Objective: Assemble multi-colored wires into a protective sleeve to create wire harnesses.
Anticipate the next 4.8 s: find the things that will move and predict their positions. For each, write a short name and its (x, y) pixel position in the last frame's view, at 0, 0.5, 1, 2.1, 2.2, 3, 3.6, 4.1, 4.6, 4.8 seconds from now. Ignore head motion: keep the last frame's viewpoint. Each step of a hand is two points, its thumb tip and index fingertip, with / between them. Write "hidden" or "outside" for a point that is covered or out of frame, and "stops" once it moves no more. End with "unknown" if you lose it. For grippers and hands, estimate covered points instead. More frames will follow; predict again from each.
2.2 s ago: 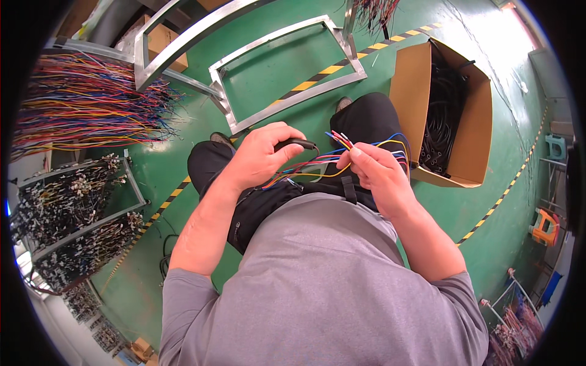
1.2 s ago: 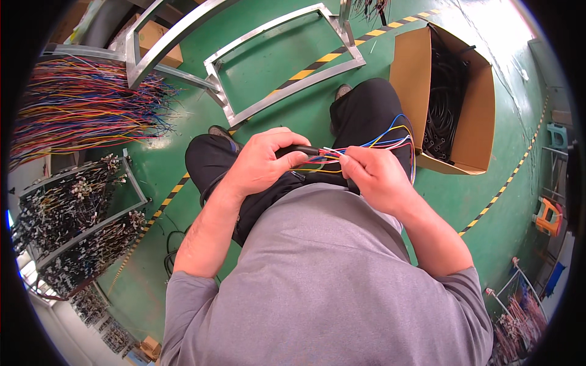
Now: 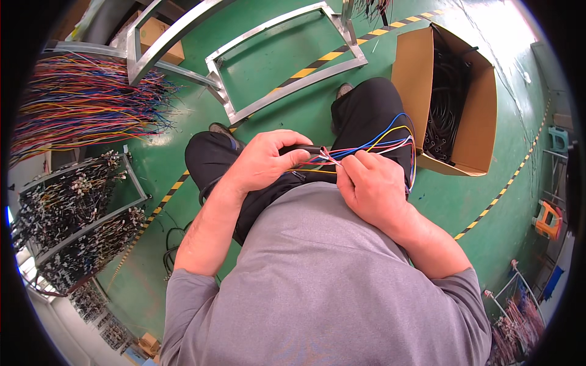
black protective sleeve: (302, 149) (301, 153) (307, 156) (322, 167) (321, 167) (316, 157) (312, 154) (320, 156) (329, 161) (325, 157)
multi-colored wire bundle: (380, 145) (378, 147) (380, 146) (387, 145) (387, 145) (382, 142) (378, 130) (366, 135) (363, 147) (355, 149)
left hand: (304, 155)/(308, 149) (305, 160)/(308, 152) (306, 163)/(310, 152) (317, 170)/(321, 158) (318, 170)/(323, 158) (314, 164)/(315, 151) (309, 162)/(311, 150) (317, 164)/(318, 150) (322, 169)/(325, 155) (322, 168)/(324, 152)
right hand: (341, 167)/(353, 175) (340, 170)/(350, 176) (341, 171)/(352, 176) (341, 173)/(341, 182) (341, 172)/(340, 181) (353, 171)/(356, 171) (378, 168)/(380, 168) (375, 162)/(380, 164) (366, 165)/(370, 163) (363, 164)/(365, 161)

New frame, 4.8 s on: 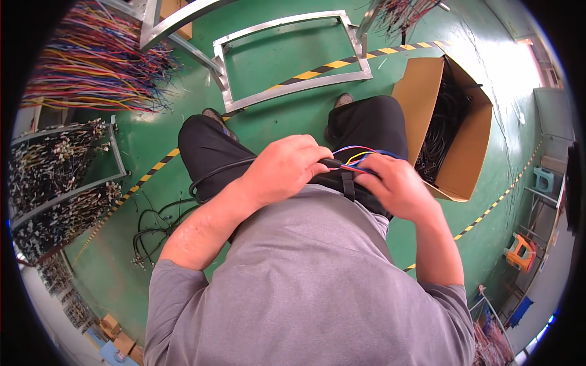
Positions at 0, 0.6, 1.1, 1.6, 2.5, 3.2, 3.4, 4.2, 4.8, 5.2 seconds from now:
black protective sleeve: (330, 163) (330, 164) (332, 163) (324, 159) (332, 168) (319, 153) (320, 148) (241, 143) (239, 147) (244, 150)
multi-colored wire bundle: (359, 160) (360, 168) (357, 166) (358, 171) (331, 180) (338, 162) (338, 157) (375, 137) (363, 140) (328, 168)
left hand: (325, 172)/(330, 158) (323, 172)/(327, 157) (324, 171)/(328, 157) (317, 166)/(322, 152) (322, 172)/(329, 157) (313, 162)/(319, 147) (315, 158)/(318, 143) (350, 131)/(343, 126) (346, 136)/(336, 128) (298, 158)/(284, 154)
right hand: (365, 175)/(367, 173) (376, 172)/(377, 174) (366, 170)/(367, 179) (373, 170)/(367, 185) (349, 168)/(347, 179) (346, 161)/(345, 160) (343, 157)/(344, 159) (388, 124)/(382, 122) (375, 120)/(375, 119) (363, 137)/(360, 133)

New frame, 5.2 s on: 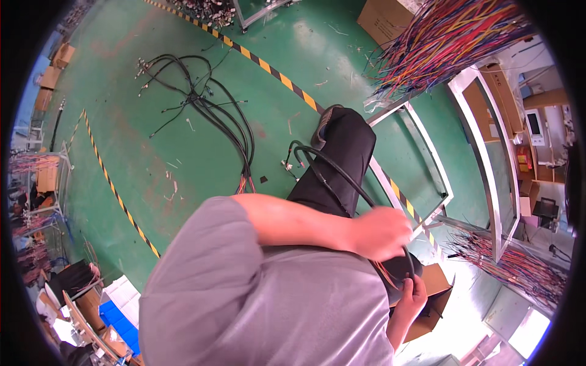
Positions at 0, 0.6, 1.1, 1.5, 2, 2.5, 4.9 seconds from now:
black protective sleeve: (364, 195) (386, 197) (425, 180) (430, 237) (432, 247) (458, 265) (428, 337)
multi-colored wire bundle: (385, 273) (382, 292) (412, 276) (442, 244) (455, 273) (480, 298) (363, 231)
left hand: (396, 258)/(393, 246) (316, 84)/(321, 85) (432, 187)/(425, 185) (431, 246)/(431, 238) (425, 250)/(428, 240) (447, 260)/(447, 248) (386, 243)/(404, 241)
right hand: (408, 281)/(407, 277) (392, 303)/(385, 303) (413, 292)/(425, 286) (433, 254)/(450, 242) (452, 269)/(460, 265) (487, 303)/(488, 295) unknown

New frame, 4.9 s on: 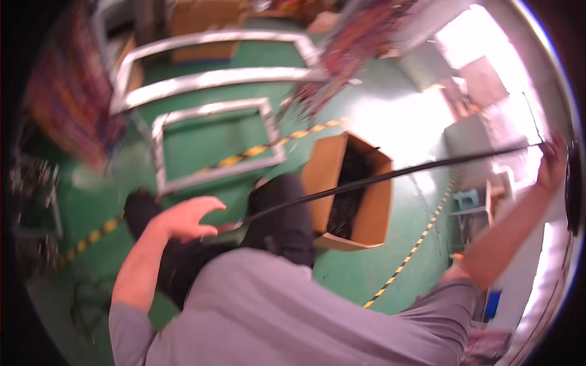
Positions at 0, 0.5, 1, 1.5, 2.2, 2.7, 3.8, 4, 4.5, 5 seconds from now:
black protective sleeve: (385, 177) (463, 159) (361, 167) (276, 216) (248, 252) (241, 235) (294, 219) (328, 204) (272, 213) (223, 220)
multi-colored wire bundle: (233, 225) (555, 111) (490, 109) (453, 112) (321, 220) (355, 210) (385, 192) (354, 187) (335, 153) (356, 174)
left hand: (217, 231)/(226, 208) (324, 210)/(320, 211) (264, 219)/(261, 225) (256, 226)/(249, 241) (145, 262)/(147, 265) (154, 249)/(143, 248) (277, 238)/(285, 198) (345, 214)/(353, 167) (327, 177)/(337, 184) (332, 195)/(340, 200)

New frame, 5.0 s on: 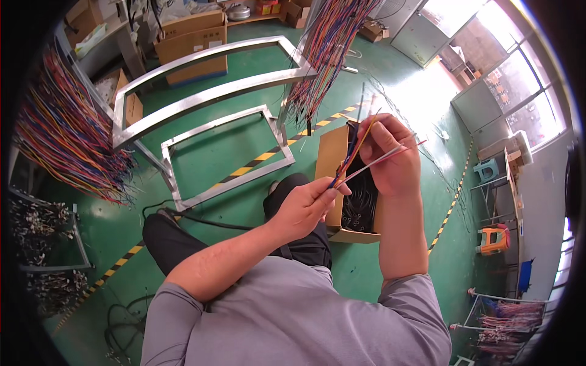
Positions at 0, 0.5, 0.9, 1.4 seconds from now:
black protective sleeve: (229, 226) (241, 216) (240, 213) (239, 222)
multi-colored wire bundle: (355, 163) (353, 178) (359, 192) (349, 199)
left hand: (335, 188)/(344, 192) (326, 199)/(327, 203) (317, 198)/(322, 194) (319, 212)/(322, 210)
right hand: (378, 122)/(365, 118) (410, 136)/(402, 134) (410, 149)/(377, 139) (375, 148)/(357, 162)

